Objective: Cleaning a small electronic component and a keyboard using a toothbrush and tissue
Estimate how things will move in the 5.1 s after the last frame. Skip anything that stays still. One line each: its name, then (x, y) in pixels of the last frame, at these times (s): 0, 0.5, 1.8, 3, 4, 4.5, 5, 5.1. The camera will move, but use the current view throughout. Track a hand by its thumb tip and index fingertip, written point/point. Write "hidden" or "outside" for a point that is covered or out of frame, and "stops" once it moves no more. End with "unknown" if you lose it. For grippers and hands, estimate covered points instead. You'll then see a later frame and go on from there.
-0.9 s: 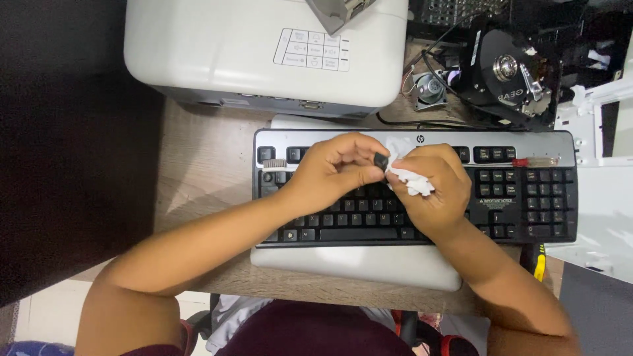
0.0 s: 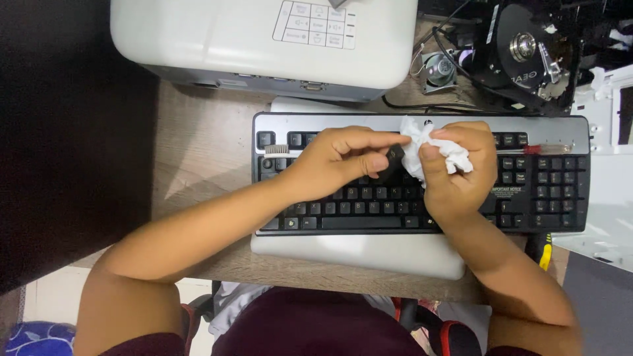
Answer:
black keycap: (393, 160) (393, 150) (394, 137) hidden (262, 220) (265, 214) (268, 208) (268, 209)
crumpled white tissue: (431, 148) (427, 155) (420, 151) (406, 144) (420, 137) stops
left hand: (387, 162)/(400, 139) (383, 147)/(400, 121) (381, 155)/(392, 116) (252, 207)/(260, 186) (263, 227)/(246, 216) (256, 231)/(253, 212) (271, 244)/(271, 211) (271, 242)/(271, 211)
right hand: (428, 141)/(438, 137) (411, 146)/(418, 135) (407, 144)/(412, 138) (395, 143)/(402, 138) (271, 229)/(272, 219) (278, 225)/(273, 216) (277, 217)/(277, 215) (277, 218)/(280, 216)

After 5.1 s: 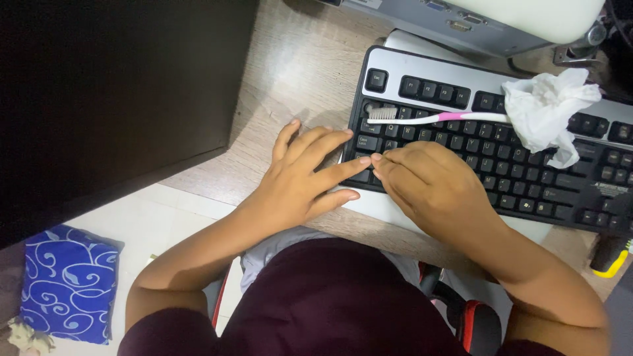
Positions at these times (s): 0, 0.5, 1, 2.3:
black keycap: (365, 158) hidden hidden (388, 166)
left hand: (357, 194)/(366, 161) (355, 185)/(365, 158) (357, 185)/(364, 158) (403, 327)/(403, 327)
right hand: (377, 170)/(380, 168) (378, 168)/(383, 166) (388, 173)/(377, 158) (407, 172)/(378, 160)

